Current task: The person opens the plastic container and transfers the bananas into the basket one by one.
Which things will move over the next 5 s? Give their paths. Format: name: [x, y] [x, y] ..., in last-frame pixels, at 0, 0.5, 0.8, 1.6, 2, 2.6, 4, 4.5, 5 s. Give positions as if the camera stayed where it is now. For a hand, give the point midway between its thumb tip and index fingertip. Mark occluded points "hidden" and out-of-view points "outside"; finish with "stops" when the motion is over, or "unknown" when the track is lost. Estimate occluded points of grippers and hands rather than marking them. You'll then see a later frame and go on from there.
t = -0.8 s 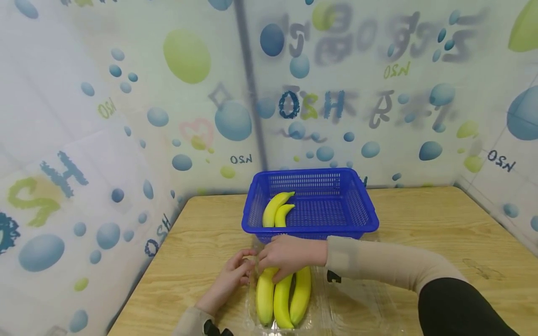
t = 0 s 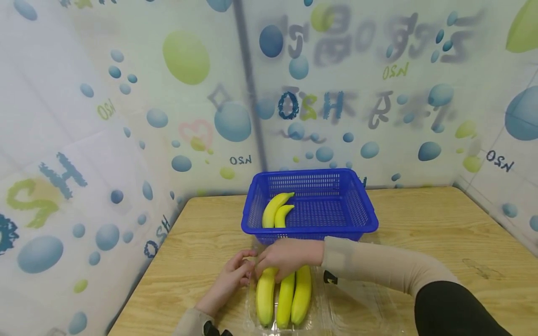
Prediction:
right hand: [263, 279] [263, 279] [262, 281] [260, 276] [260, 275] [256, 274] stops

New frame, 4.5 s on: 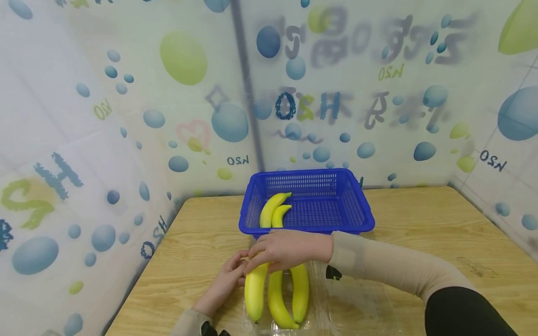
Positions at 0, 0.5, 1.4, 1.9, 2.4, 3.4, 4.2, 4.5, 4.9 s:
yellow banana: [255, 285] [254, 285] [257, 280] [259, 268] [259, 256] [266, 232] [274, 211] [277, 205] [283, 198]
right hand: [252, 274] [251, 272] [254, 268] [257, 255] [259, 244] [266, 221] [276, 204] [279, 200] [282, 194]

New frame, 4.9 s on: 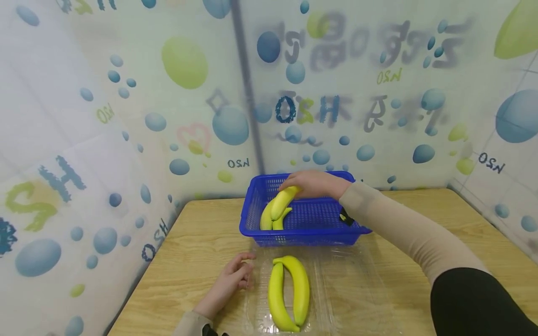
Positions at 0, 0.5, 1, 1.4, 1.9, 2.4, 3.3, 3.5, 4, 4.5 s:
yellow banana: [283, 200] [286, 196] [287, 198] [287, 198] [290, 201] [292, 203] stops
right hand: [282, 196] [287, 192] [288, 193] [289, 194] [292, 197] [295, 200] [296, 204] stops

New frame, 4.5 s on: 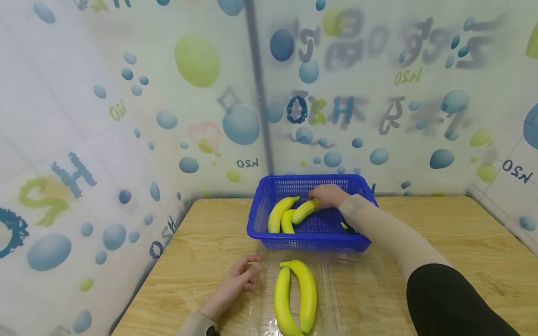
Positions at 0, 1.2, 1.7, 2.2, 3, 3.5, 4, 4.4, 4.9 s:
yellow banana: [306, 208] [320, 213] stops
right hand: [309, 206] [287, 212] [276, 257] [276, 290] [277, 304] [277, 303] [277, 303] [276, 301] [274, 294]

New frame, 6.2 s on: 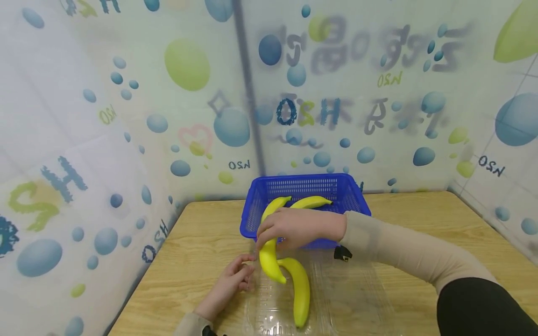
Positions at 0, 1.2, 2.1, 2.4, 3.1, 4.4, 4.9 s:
yellow banana: [267, 255] [283, 215] [290, 210] [292, 211] [297, 216] [300, 222] [297, 222]
right hand: [263, 250] [281, 211] [288, 205] [290, 206] [294, 214] [293, 225] [289, 222]

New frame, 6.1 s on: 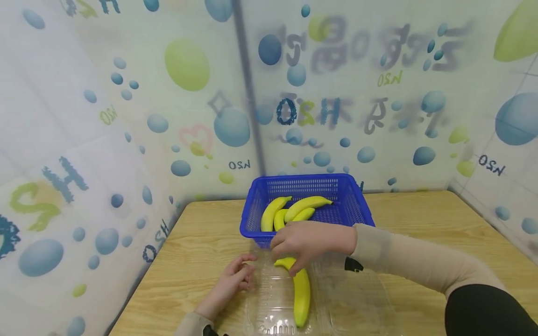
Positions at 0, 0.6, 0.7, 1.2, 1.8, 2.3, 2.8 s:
right hand: [278, 270] [286, 300] [289, 300] [295, 304] [296, 304] [296, 300] [299, 304]

